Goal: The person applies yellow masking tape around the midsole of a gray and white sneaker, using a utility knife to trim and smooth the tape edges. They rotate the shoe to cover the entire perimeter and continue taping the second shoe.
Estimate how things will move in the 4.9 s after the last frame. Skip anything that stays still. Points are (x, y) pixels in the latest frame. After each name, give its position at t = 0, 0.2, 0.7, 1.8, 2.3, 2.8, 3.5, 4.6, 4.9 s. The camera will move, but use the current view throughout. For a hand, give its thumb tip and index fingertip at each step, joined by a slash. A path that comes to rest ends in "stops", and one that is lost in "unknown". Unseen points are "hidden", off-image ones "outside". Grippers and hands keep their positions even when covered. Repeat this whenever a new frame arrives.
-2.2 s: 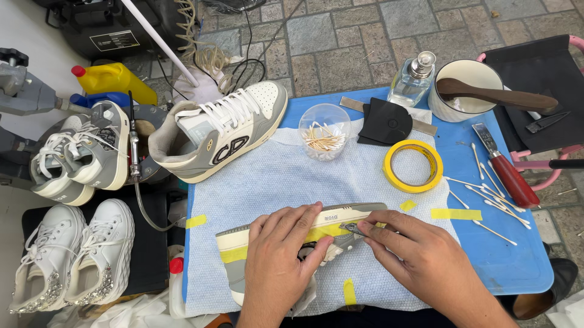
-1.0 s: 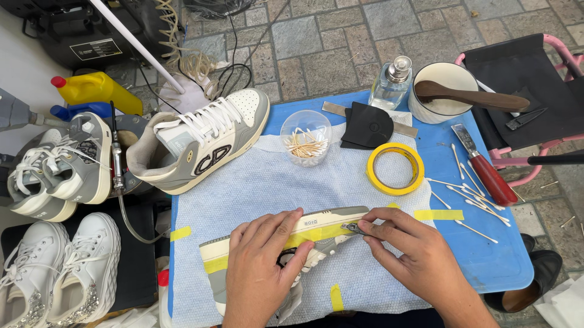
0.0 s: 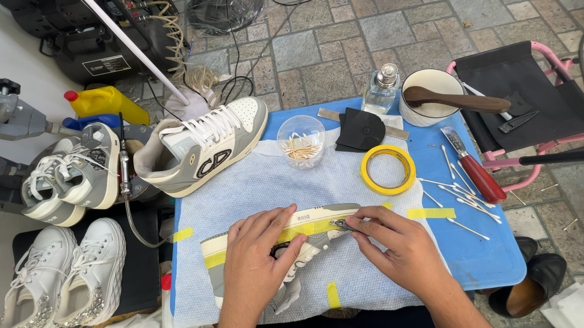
gray and white sneaker with yellow tape: (281, 248) (280, 247) (281, 246) (283, 245) (284, 244) (285, 238) (316, 267) (343, 319) (346, 318)
slim utility knife: (355, 227) (355, 225) (359, 224) (373, 224) (381, 224) (385, 216) (400, 206) (387, 261) (389, 258)
left hand: (305, 238)/(292, 207) (305, 239)/(293, 208) (305, 238)/(294, 207) (307, 238)/(294, 207) (307, 238)/(294, 206) (318, 247)/(291, 201) (321, 263)/(292, 213) (359, 320)/(344, 253) (360, 321)/(347, 256)
right hand: (355, 238)/(349, 222) (356, 237)/(350, 221) (360, 235)/(354, 220) (372, 234)/(367, 217) (377, 232)/(371, 215) (373, 223)/(368, 207) (390, 213)/(382, 198) (378, 307)/(352, 284) (377, 308)/(348, 282)

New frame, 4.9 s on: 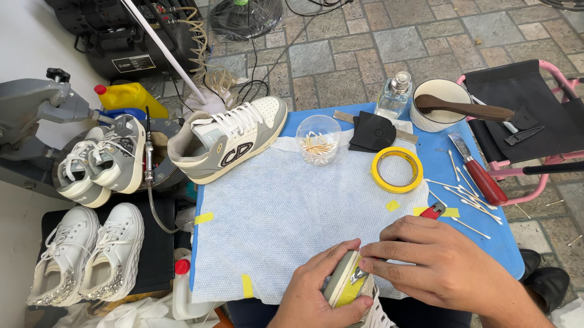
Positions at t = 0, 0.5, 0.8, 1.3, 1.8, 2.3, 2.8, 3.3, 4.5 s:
gray and white sneaker with yellow tape: (354, 299) (354, 299) (353, 301) (350, 302) (348, 302) (348, 302) (348, 303) (347, 303) (340, 304)
slim utility knife: (399, 241) (400, 238) (396, 244) (393, 245) (390, 247) (391, 248) (394, 251) (392, 250) (376, 258)
left hand: (368, 300)/(357, 244) (366, 306)/(356, 247) (367, 310)/(357, 249) (363, 312)/(356, 248) (360, 313)/(353, 250) (357, 313)/(353, 251) (359, 313)/(354, 249) (357, 315)/(352, 250) (337, 314)/(337, 259)
right hand: (385, 286)/(360, 260) (389, 274)/(368, 254) (383, 273)/(366, 253) (382, 277)/(363, 254) (377, 272)/(364, 252) (378, 284)/(364, 260) (375, 285)/(359, 261) (377, 284)/(362, 259) (375, 263)/(363, 249)

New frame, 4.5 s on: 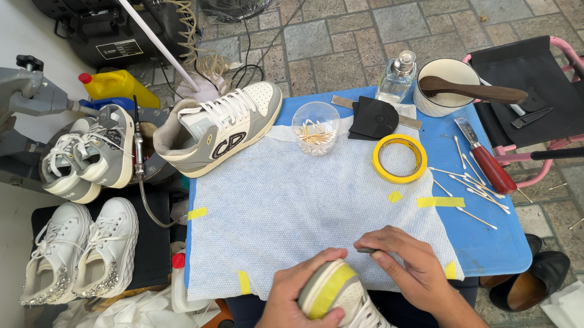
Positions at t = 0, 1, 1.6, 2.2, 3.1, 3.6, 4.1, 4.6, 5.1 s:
gray and white sneaker with yellow tape: (340, 301) (362, 218) (340, 223) (343, 226) (345, 226) (345, 226) (345, 227) (344, 224) (333, 228)
slim utility knife: (376, 252) (445, 203) (397, 213) (283, 248) (290, 249) (299, 246) (305, 243) (320, 237) (312, 233)
left hand: (337, 311)/(337, 254) (297, 258)/(287, 218) (299, 258)/(289, 216) (297, 257)/(287, 217) (300, 256)/(288, 218) (302, 260)/(289, 220) (301, 262)/(287, 220) (300, 262)/(286, 222) (285, 257)/(278, 215)
right hand: (375, 257)/(363, 243) (433, 189)/(424, 174) (383, 211)/(389, 193) (306, 270)/(287, 247) (309, 269)/(291, 246) (323, 263)/(300, 241) (328, 260)/(307, 239) (340, 255)/(327, 235) (325, 248)/(314, 231)

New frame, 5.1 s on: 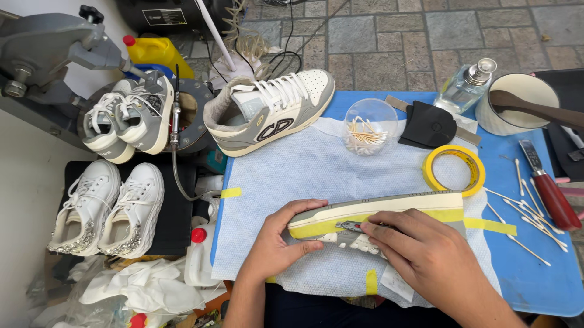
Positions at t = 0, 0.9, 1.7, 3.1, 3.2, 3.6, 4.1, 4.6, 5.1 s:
gray and white sneaker with yellow tape: (381, 226) (385, 224) (382, 229) (388, 228) (386, 229) (386, 229) (387, 227) (381, 229) (370, 219)
slim utility knife: (362, 228) (354, 233) (367, 235) (376, 236) (369, 237) (363, 235) (372, 236) (390, 251) (386, 238)
left hand: (325, 248)/(322, 204) (349, 247)/(327, 212) (344, 250)/(324, 216) (377, 263)/(345, 207) (376, 264)/(344, 208) (377, 265)/(346, 210) (376, 266)/(345, 210) (370, 267)/(338, 220) (361, 258)/(330, 220)
right hand: (375, 245)/(365, 226) (376, 258)/(362, 231) (386, 257)/(375, 234) (394, 255)/(385, 235) (386, 258)/(378, 236) (379, 264)/(368, 234) (388, 260)/(377, 235) (408, 268)/(397, 250) (392, 259)/(382, 240)

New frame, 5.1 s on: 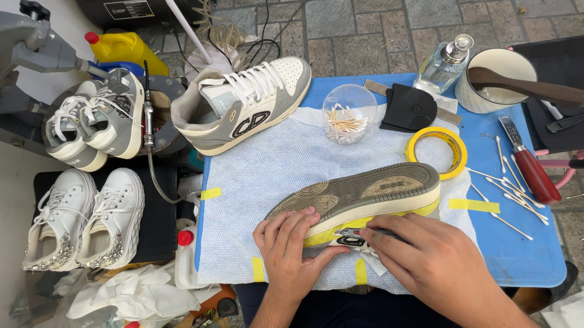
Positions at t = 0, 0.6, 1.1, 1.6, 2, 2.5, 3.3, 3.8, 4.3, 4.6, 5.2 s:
slim utility knife: (372, 233) (368, 232) (377, 229) (379, 233) (381, 231) (396, 228) (403, 229) (410, 232) (421, 229) (430, 229) (434, 229)
left hand: (349, 253)/(316, 218) (349, 254)/(316, 217) (349, 254)/(316, 218) (339, 248)/(318, 221) (340, 239)/(319, 219) (340, 236)/(318, 219) (350, 228)/(319, 220) (361, 235)/(351, 208) (366, 229)/(349, 208) stops
right hand: (379, 254)/(368, 235) (377, 253)/(368, 232) (389, 251)/(378, 229) (390, 256)/(379, 234) (391, 255)/(382, 233) (403, 250)/(392, 229) (412, 251)/(401, 230) (419, 256)/(406, 232) (430, 251)/(419, 228) (440, 249)/(429, 228) (442, 249)/(432, 229)

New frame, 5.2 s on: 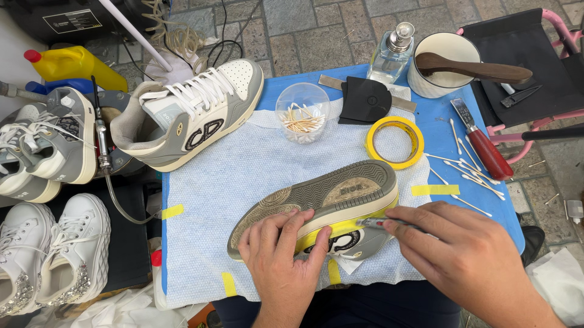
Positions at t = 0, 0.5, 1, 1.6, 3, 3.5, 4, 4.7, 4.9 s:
gray and white sneaker with yellow tape: (316, 214) (314, 212) (314, 212) (316, 215) (309, 223) (309, 223) (310, 230) (307, 243) (306, 261)
slim utility knife: (391, 224) (385, 219) (391, 211) (401, 213) (394, 212) (407, 210) (411, 213) (414, 208) (416, 214)
left hand: (328, 231)/(309, 214) (347, 243)/(306, 210) (352, 251)/(307, 207) (347, 259)/(303, 207) (334, 265)/(303, 200) (333, 267)/(303, 200) (331, 277)/(299, 214) (324, 300)/(294, 245) (312, 297)/(285, 275)
right hand: (401, 244)/(390, 225) (395, 241)/(383, 221) (405, 229)/(396, 212) (416, 227)/(409, 210) (407, 228)/(399, 209) (423, 223)/(413, 206) (423, 220)/(411, 205) (418, 222)/(404, 217) (423, 218)/(414, 209)

